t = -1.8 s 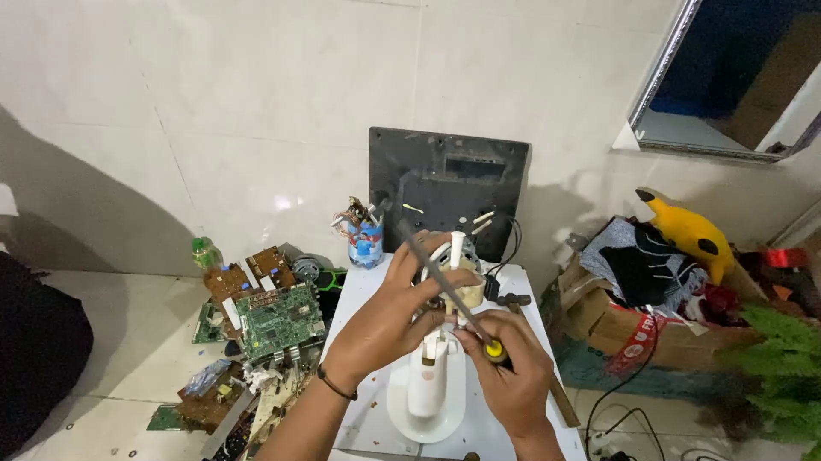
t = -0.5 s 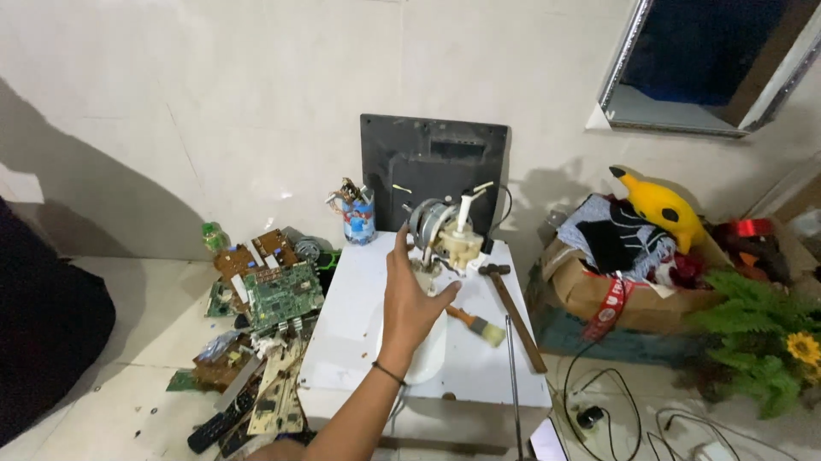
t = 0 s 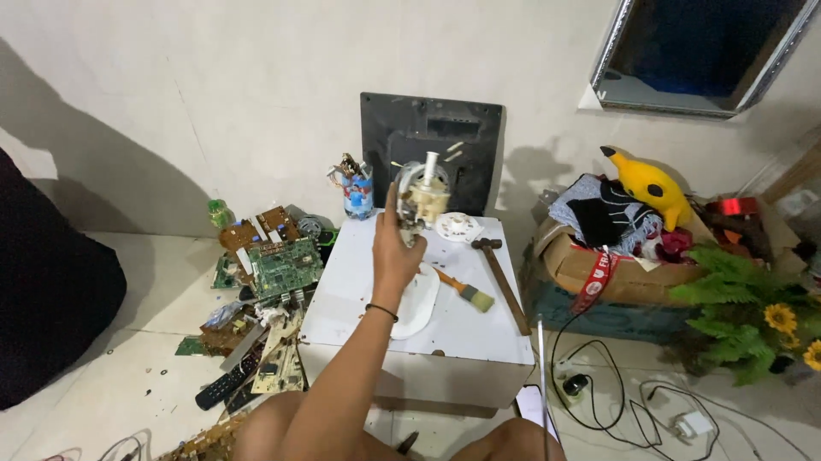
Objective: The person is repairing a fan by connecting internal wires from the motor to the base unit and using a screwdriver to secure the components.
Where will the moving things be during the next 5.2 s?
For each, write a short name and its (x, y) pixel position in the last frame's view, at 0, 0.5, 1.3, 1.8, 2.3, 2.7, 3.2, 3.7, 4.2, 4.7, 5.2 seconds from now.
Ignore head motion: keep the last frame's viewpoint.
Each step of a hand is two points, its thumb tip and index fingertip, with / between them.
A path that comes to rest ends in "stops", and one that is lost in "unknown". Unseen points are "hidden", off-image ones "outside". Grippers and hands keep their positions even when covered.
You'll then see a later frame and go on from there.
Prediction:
white table fan with exposed motor: (418, 230) (414, 232) (397, 231) (403, 248) (400, 237) (401, 239) (401, 244) (403, 245) (401, 247) (397, 226) (398, 231)
yellow and black screwdriver: hidden (528, 359) (455, 287) (467, 308) stops
left hand: (419, 243)/(390, 186) (415, 243)/(406, 202) (397, 242)/(406, 207) (400, 253)/(395, 217) (396, 252)/(398, 225) (395, 256)/(398, 230) (393, 262)/(389, 227) (394, 260)/(392, 229) (393, 260)/(392, 229) (395, 248)/(402, 222) (397, 244)/(397, 204)

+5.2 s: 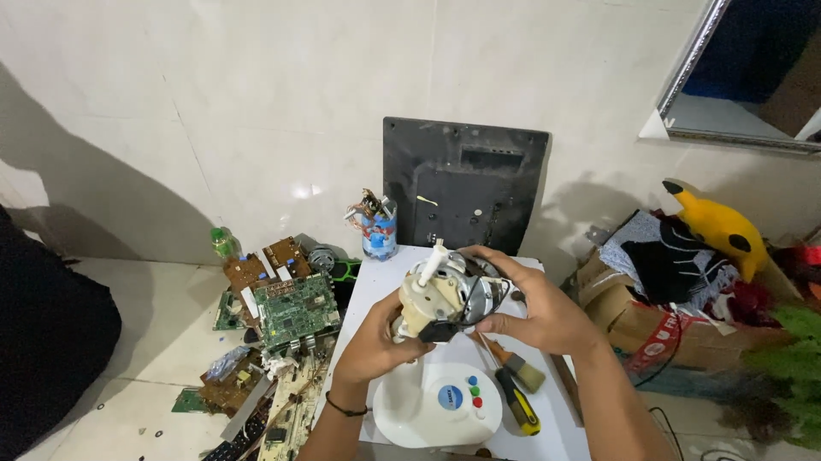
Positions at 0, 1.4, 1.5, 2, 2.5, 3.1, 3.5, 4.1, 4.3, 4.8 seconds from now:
left hand: (436, 342)/(434, 283) (448, 345)/(426, 304) (449, 346)/(426, 306) (448, 345)/(426, 304) (444, 325)/(401, 258) (438, 329)/(392, 253) (435, 336)/(381, 254) (437, 333)/(367, 256) (436, 334)/(362, 252) (437, 335)/(367, 258)
right hand: (476, 320)/(467, 248) (456, 315)/(465, 248) (456, 315)/(467, 246) (450, 318)/(464, 258) (480, 320)/(491, 266) (513, 301)/(513, 298) (513, 298)/(510, 305) (514, 299)/(509, 288) (513, 298)/(507, 303) (521, 280)/(509, 329)

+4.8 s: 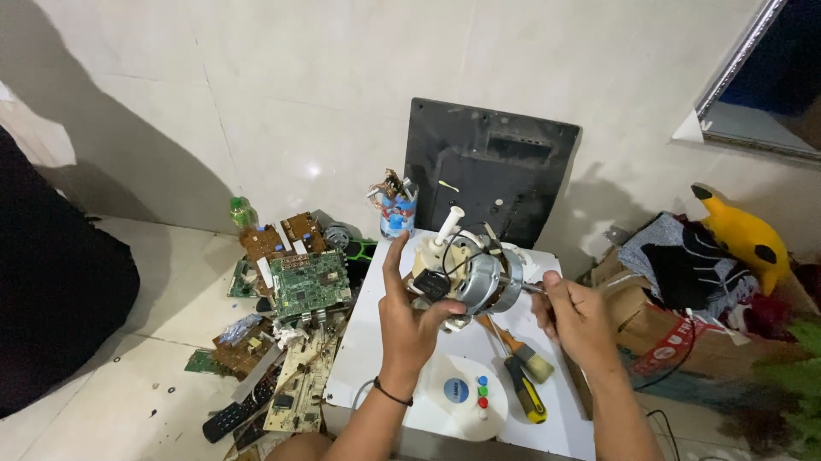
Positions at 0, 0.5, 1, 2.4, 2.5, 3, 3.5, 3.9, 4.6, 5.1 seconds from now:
left hand: (467, 315)/(399, 235) (470, 312)/(402, 234) (472, 315)/(407, 241) (476, 313)/(413, 238) (475, 315)/(413, 242) (473, 316)/(419, 246) (478, 314)/(427, 246) (488, 324)/(429, 240) (487, 322)/(429, 244) (490, 321)/(438, 251)
right hand: (550, 270)/(533, 318) (529, 290)/(529, 283) (539, 280)/(538, 286) (542, 285)/(540, 280) (543, 278)/(533, 287) (545, 234)/(543, 218) (462, 218)/(454, 218) (462, 229)/(455, 229) (457, 238)/(452, 234) (461, 184)/(458, 201)

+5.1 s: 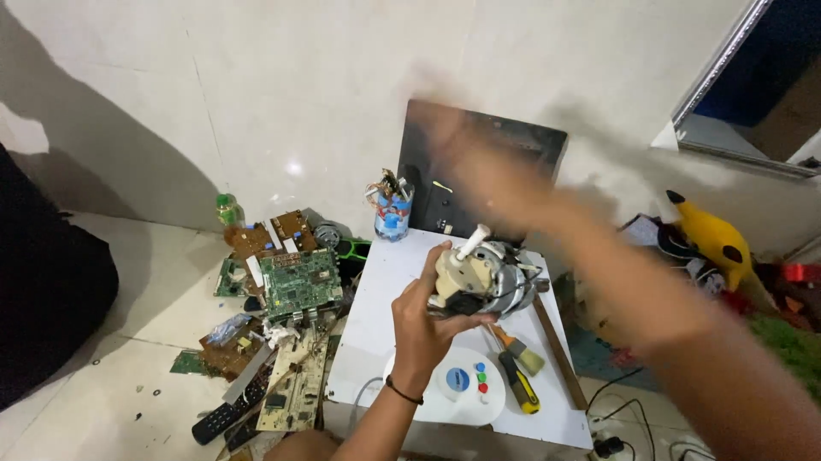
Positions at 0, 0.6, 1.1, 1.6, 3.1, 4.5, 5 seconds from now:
left hand: (496, 316)/(447, 250) (497, 313)/(445, 242) (498, 315)/(450, 252) (498, 313)/(449, 247) (507, 326)/(450, 244) (483, 318)/(454, 298) (478, 312)/(445, 295)
right hand: (470, 185)/(467, 202) (462, 241)/(476, 244) (464, 244)/(471, 247) (474, 250)/(464, 240) (544, 271)/(527, 261) (516, 310)/(521, 278) (505, 294)/(529, 293)

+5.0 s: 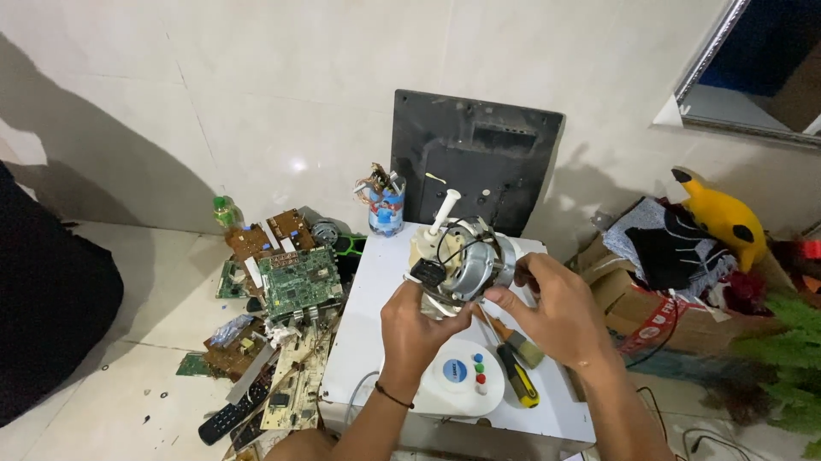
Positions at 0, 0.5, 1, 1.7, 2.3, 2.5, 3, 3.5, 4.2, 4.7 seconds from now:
white table fan with exposed motor: (457, 288) (456, 304) (451, 305) (456, 302) (457, 301) (454, 300) (455, 298) (456, 307) (454, 308) (448, 319)
left hand: (466, 306)/(433, 290) (412, 308)/(416, 269) (403, 288)/(412, 310) (423, 299)/(429, 283) (466, 322)/(435, 280) (466, 320)/(431, 280) (464, 317)/(432, 291) (456, 323)/(433, 287) (428, 315)/(423, 309) (446, 334)/(413, 297)
right hand: (490, 288)/(517, 285) (499, 303)/(511, 279) (494, 297)/(495, 255) (495, 302)/(496, 292) (496, 300)/(496, 289) (492, 299)/(496, 289) (491, 297)/(498, 289) (499, 305)/(485, 271) (499, 304)/(491, 289) (539, 354)/(538, 323)

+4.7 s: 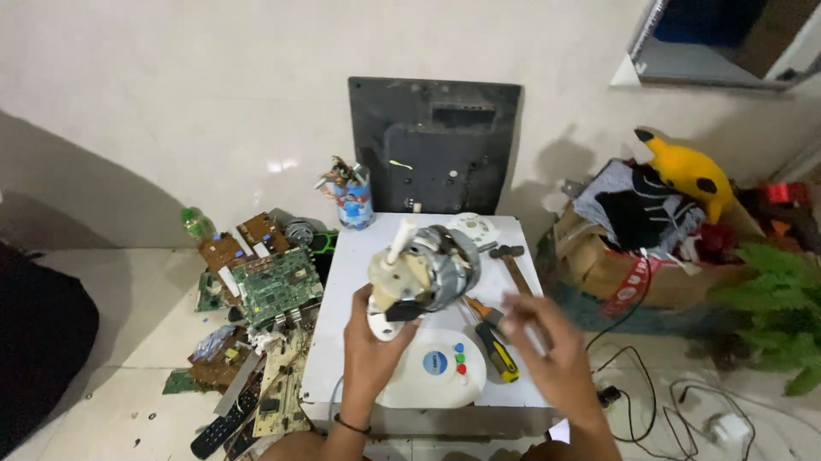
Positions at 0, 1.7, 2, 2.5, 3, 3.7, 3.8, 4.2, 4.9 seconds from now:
white table fan with exposed motor: (418, 305) (389, 271) (386, 262) (383, 276) (383, 267) (388, 268) (387, 268) (386, 276) (386, 276)
grey fan power cord: (336, 391) (336, 391) (336, 391) (336, 391) (336, 391) (336, 391) (336, 391) (335, 386) (238, 354)
left hand: (416, 320)/(382, 288) (413, 288)/(397, 273) (413, 283)/(401, 260) (368, 327)/(364, 294) (369, 349)/(372, 325) (374, 350)/(379, 325) (373, 350)/(377, 327) (353, 421)/(318, 415) (238, 365)/(245, 341)
right hand: (507, 330)/(505, 299) outside/(476, 460) (458, 422)/(451, 415) (386, 388)/(384, 355) (392, 382)/(388, 362) (392, 386)/(380, 366) (392, 387)/(379, 370) (389, 392)/(375, 369) (389, 397)/(374, 375)

